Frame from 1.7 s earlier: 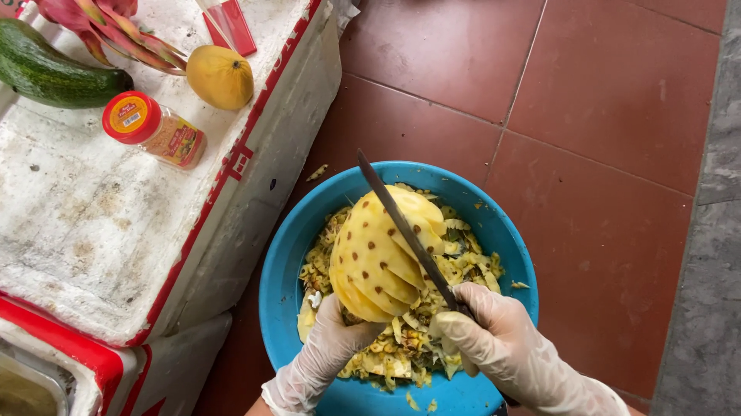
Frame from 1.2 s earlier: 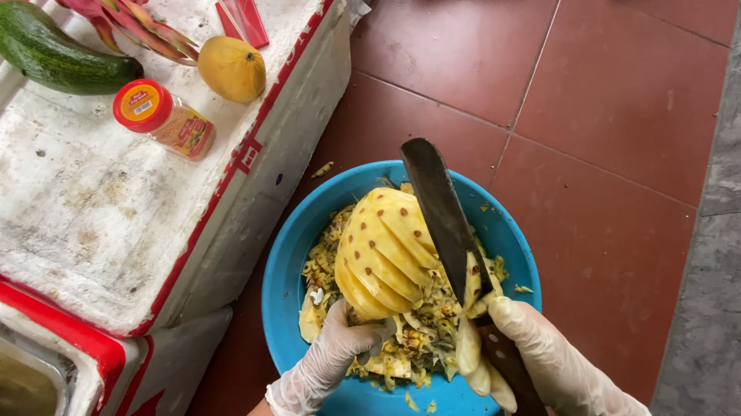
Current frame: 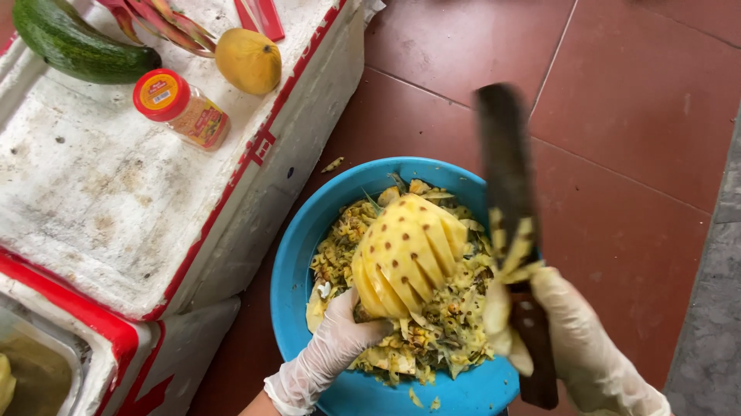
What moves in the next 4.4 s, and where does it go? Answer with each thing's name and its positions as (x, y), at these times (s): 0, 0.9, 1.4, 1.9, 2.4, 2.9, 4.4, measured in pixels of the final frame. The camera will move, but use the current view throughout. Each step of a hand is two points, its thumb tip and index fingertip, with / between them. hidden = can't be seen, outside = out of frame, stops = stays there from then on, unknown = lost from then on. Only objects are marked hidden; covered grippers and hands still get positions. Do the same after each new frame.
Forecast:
peeled yellow pineapple: (408, 255) (439, 261) (379, 220) (386, 219) (393, 222) (407, 217) (407, 231)
large dark knife with wooden handle: (516, 245) (469, 199) (411, 290) (410, 284) (411, 276) (419, 270) (437, 277)
left hand: (394, 326)/(393, 294) (412, 338)/(413, 301) (376, 296)/(371, 276) (382, 297)/(375, 282) (381, 288)/(377, 268) (392, 291)/(387, 260) (388, 301)/(387, 278)
right hand: (532, 264)/(486, 322) (491, 210)/(455, 242) (431, 332)/(435, 327) (428, 327)/(430, 306) (428, 322)/(429, 315) (425, 315)/(427, 312) (447, 290)/(430, 347)

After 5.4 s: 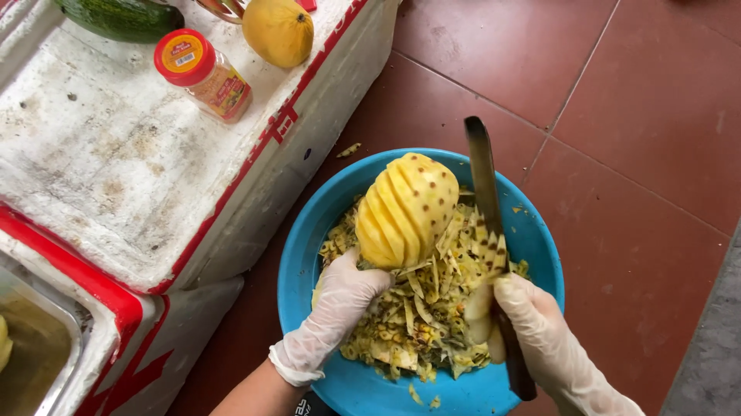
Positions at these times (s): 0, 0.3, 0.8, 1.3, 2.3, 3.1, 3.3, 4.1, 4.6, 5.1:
peeled yellow pineapple: (406, 211) (409, 211) (419, 219) (423, 217) (420, 212) (428, 217) (429, 218) (434, 227) (431, 224) (443, 236)
large dark knife with wooden handle: (496, 254) (446, 275) (444, 271) (446, 268) (499, 264) (477, 277) (476, 278) (470, 269) (470, 268) (483, 258)
left hand: (389, 282)/(385, 264) (396, 289)/(406, 294) (407, 301)/(411, 301) (401, 297)/(402, 283) (413, 291)/(401, 290) (416, 301)/(411, 301) (413, 302)/(415, 304) (414, 310)/(412, 301) (411, 301)/(409, 282) (419, 289)/(410, 272)
right hand: (494, 283)/(469, 317) (461, 321)/(463, 330) (460, 318)/(457, 314) (460, 318)/(458, 331) (504, 290)/(473, 334) (495, 288)/(463, 345) (493, 289)/(462, 347) (481, 283)/(454, 339) (483, 282)/(457, 338) (491, 261)/(463, 321)

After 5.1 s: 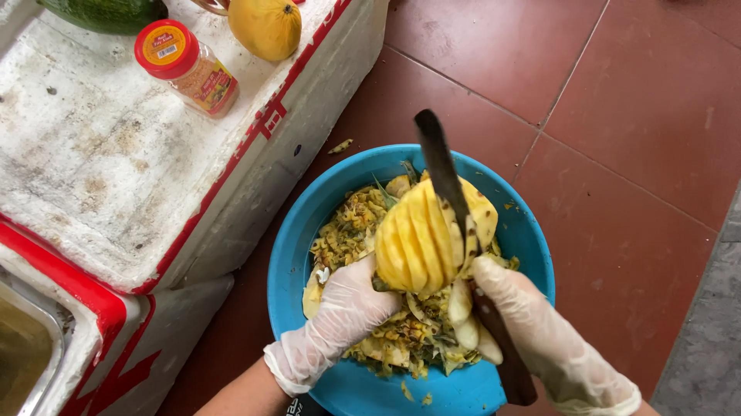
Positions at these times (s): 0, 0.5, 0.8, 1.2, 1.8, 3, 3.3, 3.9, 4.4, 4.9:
peeled yellow pineapple: (432, 233) (397, 207) (371, 193) (385, 204) (406, 217) (411, 216) (405, 217) (415, 226) (424, 238) (405, 221)
large dark knife with wooden handle: (471, 255) (447, 275) (443, 292) (438, 270) (437, 270) (467, 264) (468, 279) (464, 276) (466, 272) (491, 286)
left hand: (407, 287)/(399, 270) (388, 287)/(382, 291) (368, 267)/(362, 244) (373, 281)/(378, 288) (387, 301)/(404, 314) (398, 299)/(412, 308) (389, 298)/(405, 314) (394, 310)/(408, 323) (401, 325)/(413, 328) (394, 302)/(386, 294)
right hand: (479, 259)/(451, 320) (463, 318)/(462, 342) (462, 328)/(457, 376) (454, 315)/(452, 326) (453, 313)/(449, 302) (478, 303)/(462, 337) (489, 291)/(458, 348) (483, 288)/(453, 348) (486, 282)/(460, 344) (491, 300)/(480, 327)

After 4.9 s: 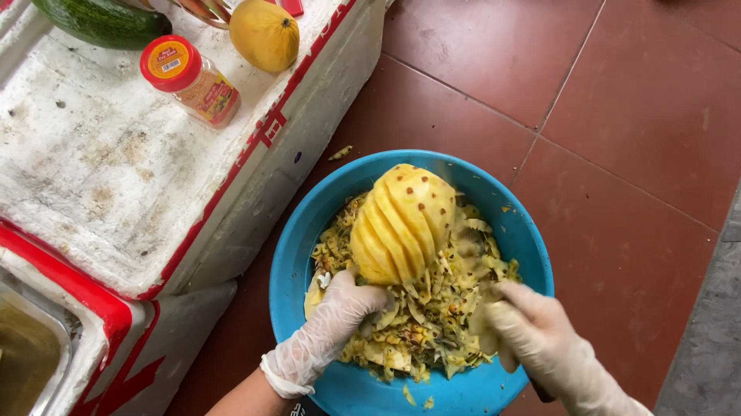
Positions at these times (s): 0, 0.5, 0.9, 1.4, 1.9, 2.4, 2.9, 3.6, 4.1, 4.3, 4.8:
peeled yellow pineapple: (402, 224) (399, 226) (408, 231) (409, 229) (401, 230) (401, 237) (402, 240) (384, 230) (390, 240) (398, 242) (390, 236)
large dark knife with wooden handle: (486, 287) (447, 271) (449, 261) (459, 263) (470, 276) (462, 278) (464, 275) (446, 277) (435, 262) (439, 257) (468, 278)
left hand: (392, 304)/(385, 296) (384, 303)/(380, 290) (389, 299)/(386, 280) (387, 292)/(376, 273) (394, 303)/(378, 278) (389, 313)/(383, 289) (388, 303)/(381, 286) (357, 288)/(348, 267) (364, 288)/(353, 261) (370, 291)/(361, 266) (372, 295)/(364, 265)
right hand: (487, 300)/(477, 328) (462, 314)/(459, 318) (457, 302)/(469, 325) (458, 293)/(447, 316) (493, 294)/(460, 350) (482, 292)/(453, 350) (479, 288)/(449, 348) (451, 321)/(452, 336) (434, 305)/(434, 319) (438, 297)/(431, 301) (483, 293)/(451, 349)

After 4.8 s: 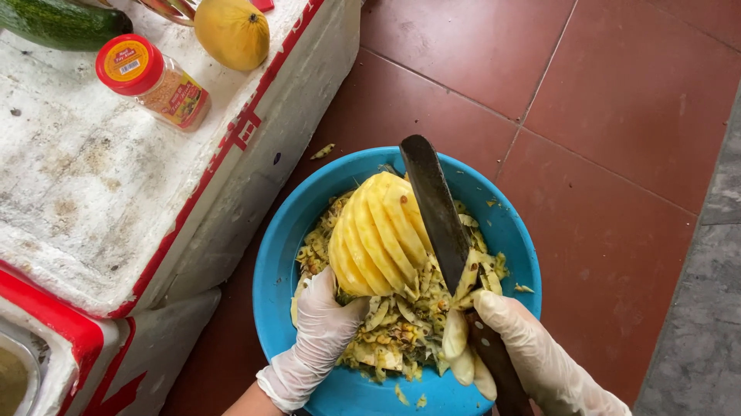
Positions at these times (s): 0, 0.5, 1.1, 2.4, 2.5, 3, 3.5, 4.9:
peeled yellow pineapple: (381, 235) (382, 241) (390, 255) (392, 255) (388, 249) (354, 232) (366, 231) (378, 230)
large dark knife with wooden handle: (462, 275) (455, 272) (451, 255) (456, 269) (473, 264) (434, 270) (427, 264) (462, 270)
left hand: (365, 296)/(356, 265) (362, 304)/(356, 276) (361, 303)/(359, 275) (369, 310)/(358, 279) (364, 304)/(354, 277) (356, 296)/(345, 261) (362, 292)/(355, 270) (379, 294)/(372, 266)
right hand: (478, 290)/(447, 349) (475, 280)/(449, 349) (469, 256)/(442, 319) (473, 260)/(447, 328) (486, 267)/(462, 332) (452, 316)/(455, 334) (443, 315)/(443, 322) (483, 287)/(454, 349)

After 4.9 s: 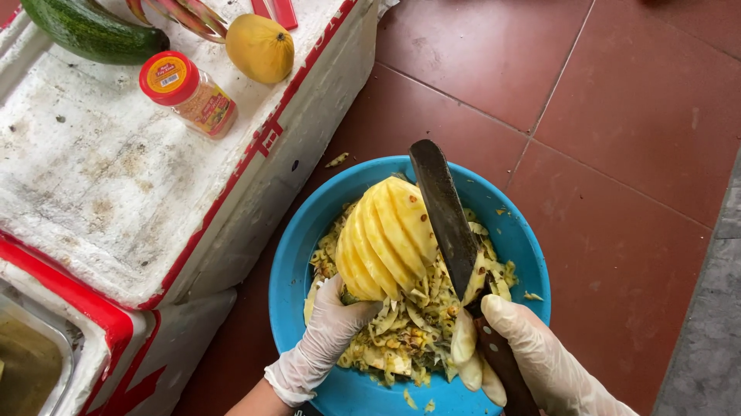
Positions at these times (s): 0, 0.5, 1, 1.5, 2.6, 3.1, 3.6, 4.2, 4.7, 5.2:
peeled yellow pineapple: (387, 239) (396, 251) (381, 244) (355, 236) (476, 302) (457, 292) (395, 239) (387, 237) stops
large dark knife with wooden handle: (467, 278) (471, 273) (497, 260) (519, 311) (518, 237) (520, 249) (446, 292) (438, 294) (433, 292) (430, 295)
left hand: (386, 301)/(380, 273) (380, 315)/(383, 294) (369, 301)/(360, 276) (361, 306)/(355, 301) (436, 393)/(446, 398) (438, 344)/(440, 310) (392, 288)/(382, 272) (386, 292)/(374, 275) (388, 291)/(370, 274) (385, 298)/(371, 277)
right hand: (487, 295)/(457, 355) (493, 281)/(465, 348) (510, 277)/(476, 321) (541, 355)/(540, 328) (535, 279)/(487, 269) (531, 278)/(487, 281) (468, 347)/(463, 356) (461, 348)/(463, 357) (453, 346)/(455, 324) (449, 345)/(446, 339)

